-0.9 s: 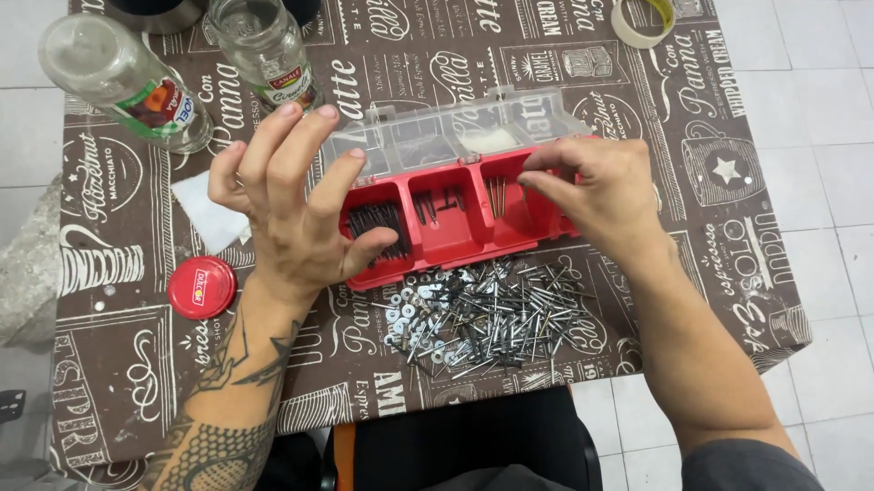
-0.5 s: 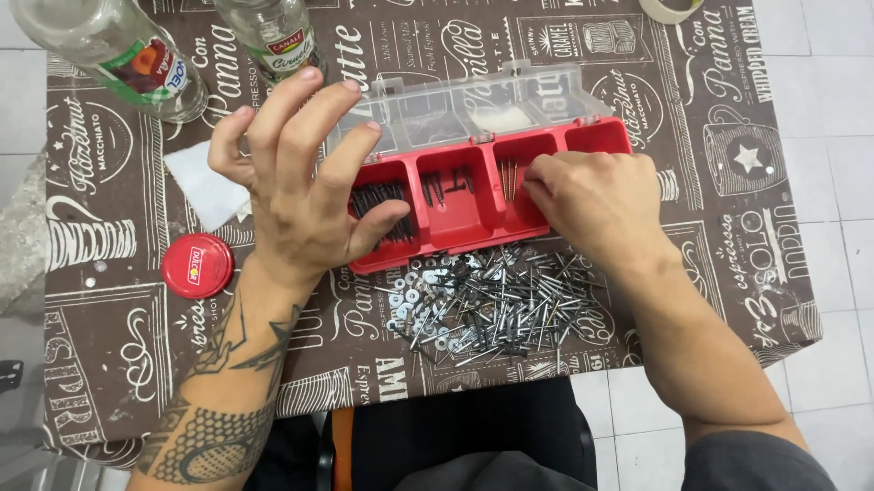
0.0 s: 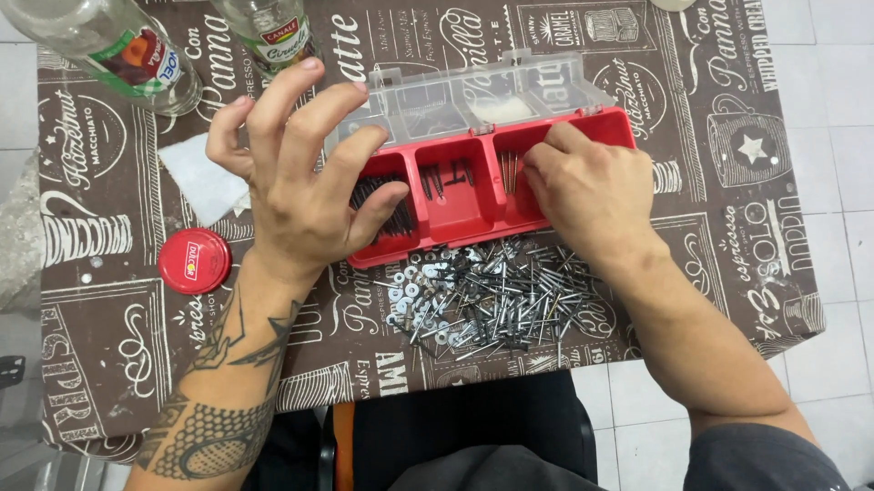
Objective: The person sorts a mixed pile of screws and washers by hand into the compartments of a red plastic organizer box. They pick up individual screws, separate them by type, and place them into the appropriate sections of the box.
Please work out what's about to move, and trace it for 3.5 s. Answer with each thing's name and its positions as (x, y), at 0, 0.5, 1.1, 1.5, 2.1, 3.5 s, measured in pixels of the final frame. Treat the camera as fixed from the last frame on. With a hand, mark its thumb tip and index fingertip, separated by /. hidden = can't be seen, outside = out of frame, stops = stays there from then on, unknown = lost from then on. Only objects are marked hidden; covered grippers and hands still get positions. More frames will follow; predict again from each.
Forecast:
left hand: (405, 191)/(373, 141) (380, 132)/(369, 149) (386, 133)/(373, 147) (390, 140)/(372, 150) (387, 136)/(372, 145) (362, 115)/(362, 125)
right hand: (526, 155)/(540, 168) (566, 192)/(543, 180) (556, 227)/(527, 150) (554, 221)/(524, 139) (533, 197)/(517, 188) (463, 299)/(466, 301)

